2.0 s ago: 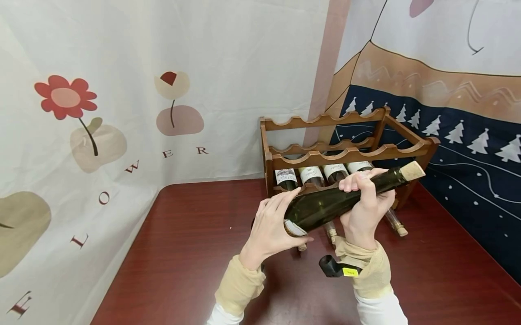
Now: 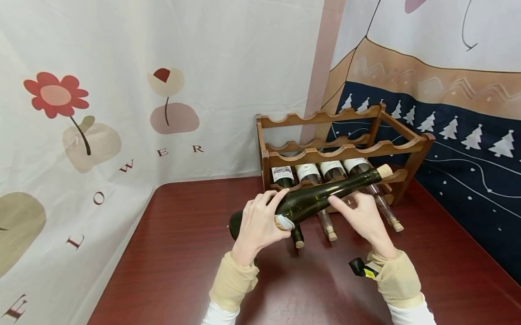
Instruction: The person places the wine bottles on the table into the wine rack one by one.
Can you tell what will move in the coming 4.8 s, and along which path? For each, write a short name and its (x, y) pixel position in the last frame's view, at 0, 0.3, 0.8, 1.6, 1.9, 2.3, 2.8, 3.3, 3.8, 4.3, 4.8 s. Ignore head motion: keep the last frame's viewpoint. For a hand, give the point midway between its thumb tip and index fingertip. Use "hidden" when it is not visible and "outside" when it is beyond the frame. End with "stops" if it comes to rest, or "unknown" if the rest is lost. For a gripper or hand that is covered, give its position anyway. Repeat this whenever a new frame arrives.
dark green wine bottle with cork: (300, 204) (296, 202) (294, 205) (297, 207) (301, 209) (303, 208) (305, 209) (311, 210) (324, 213) (351, 205) (392, 207)
left hand: (282, 211) (279, 209) (278, 210) (281, 210) (283, 211) (286, 211) (287, 211) (294, 215) (305, 215) (284, 194) (269, 166)
right hand: (326, 200) (320, 210) (315, 195) (319, 201) (321, 205) (326, 208) (328, 210) (333, 214) (349, 217) (381, 218) (421, 228)

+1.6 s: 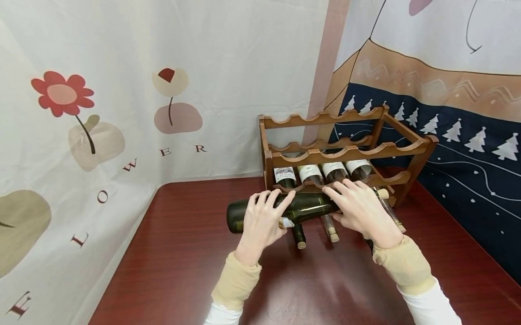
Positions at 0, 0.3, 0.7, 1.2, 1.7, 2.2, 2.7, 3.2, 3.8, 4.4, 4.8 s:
dark green wine bottle with cork: (300, 208) (304, 209) (306, 209) (307, 209) (313, 211) (326, 214) (353, 206) (395, 209) (424, 205) (437, 203) (441, 205)
left hand: (283, 210) (286, 211) (289, 212) (289, 211) (296, 216) (307, 216) (286, 194) (272, 166) (274, 159) stops
right hand: (322, 202) (324, 205) (328, 209) (331, 211) (335, 215) (351, 218) (384, 220) (424, 230) (464, 238) (476, 239) (478, 240)

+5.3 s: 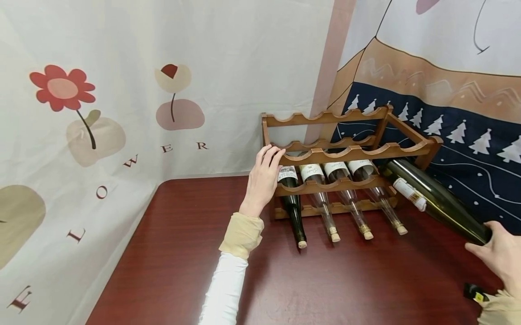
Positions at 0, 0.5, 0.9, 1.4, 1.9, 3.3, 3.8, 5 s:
dark green wine bottle with cork: (439, 201) (425, 192) (417, 188) (408, 181) (400, 174) (383, 158) stops
right hand: (475, 237) (454, 228) (444, 224) (430, 219) (419, 211) (397, 182) (395, 176) (395, 186)

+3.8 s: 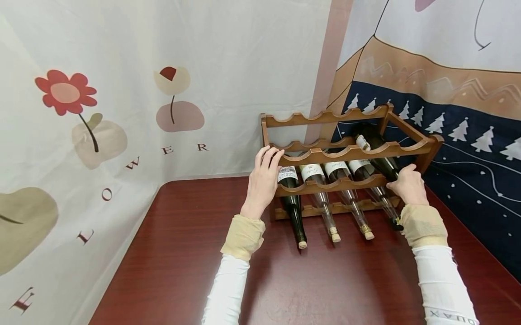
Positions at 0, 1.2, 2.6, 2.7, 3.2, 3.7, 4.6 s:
right hand: (396, 175) (396, 186) (395, 187) (397, 187) (396, 186) stops

